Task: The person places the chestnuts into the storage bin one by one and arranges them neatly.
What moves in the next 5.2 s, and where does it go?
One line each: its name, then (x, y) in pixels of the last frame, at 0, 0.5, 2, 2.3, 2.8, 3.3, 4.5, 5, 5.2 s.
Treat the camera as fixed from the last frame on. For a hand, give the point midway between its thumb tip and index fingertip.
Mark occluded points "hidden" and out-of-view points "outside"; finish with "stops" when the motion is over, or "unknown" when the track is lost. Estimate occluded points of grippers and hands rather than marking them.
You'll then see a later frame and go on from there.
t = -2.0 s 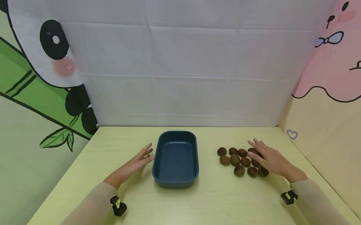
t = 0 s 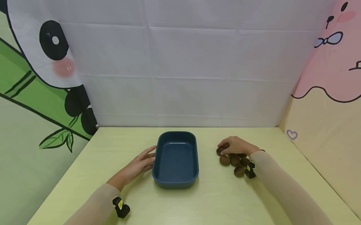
brown chestnut: (221, 151) (205, 135) (170, 143) stops
brown chestnut: (225, 161) (225, 161) (225, 161) (225, 161) hidden hidden (224, 160) (217, 150) (212, 146)
right hand: (214, 149) (198, 135) (165, 143) (164, 142) (171, 135) (193, 137) (216, 161) (210, 151) (205, 147)

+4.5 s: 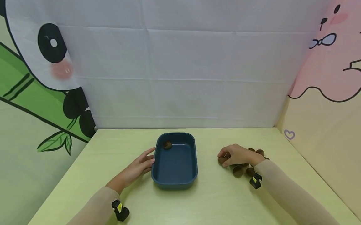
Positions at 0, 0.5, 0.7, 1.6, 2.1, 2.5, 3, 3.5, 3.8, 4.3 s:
brown chestnut: (223, 161) (216, 151) (211, 147) (169, 140) (164, 147) (166, 150) stops
right hand: (215, 161) (209, 152) (204, 147) (163, 141) (157, 147) (160, 150) (161, 150) (162, 147) (168, 144) (189, 150)

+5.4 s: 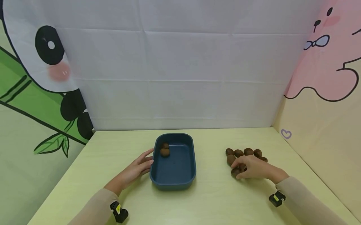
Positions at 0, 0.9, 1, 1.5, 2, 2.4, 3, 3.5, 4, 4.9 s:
brown chestnut: (236, 172) (218, 164) (212, 162) (182, 150) (165, 151) (162, 155) (162, 157) stops
right hand: (229, 172) (210, 165) (204, 163) (175, 152) (160, 152) (156, 156) (156, 157) (157, 157) (160, 153) (207, 154)

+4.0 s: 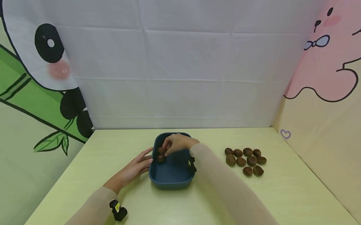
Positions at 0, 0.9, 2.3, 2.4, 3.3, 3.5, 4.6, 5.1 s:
large brown chestnut: (231, 160) (231, 160) (230, 158) (228, 157) (181, 150) (170, 156) (160, 165) (160, 166)
right hand: (160, 151) (206, 153) (222, 158) (220, 157) (174, 152) (164, 157) (155, 163) (157, 161)

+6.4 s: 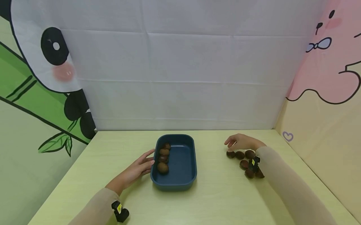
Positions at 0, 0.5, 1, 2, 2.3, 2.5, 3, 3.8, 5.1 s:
brown chestnut: (230, 154) (230, 154) (228, 152) (191, 154) (176, 165) (169, 172) (161, 176) stops
right hand: (221, 147) (222, 152) (220, 151) (185, 154) (170, 166) (163, 173) (155, 177) (158, 172) (228, 151)

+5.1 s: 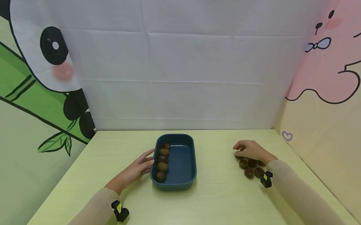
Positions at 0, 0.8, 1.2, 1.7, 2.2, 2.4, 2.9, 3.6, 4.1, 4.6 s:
brown chestnut: (239, 155) (236, 154) (223, 147) (196, 138) (176, 137) (174, 139) (174, 144) stops
right hand: (228, 151) (227, 153) (215, 147) (189, 140) (168, 137) (166, 138) (167, 143) (169, 142) (168, 137) (185, 141)

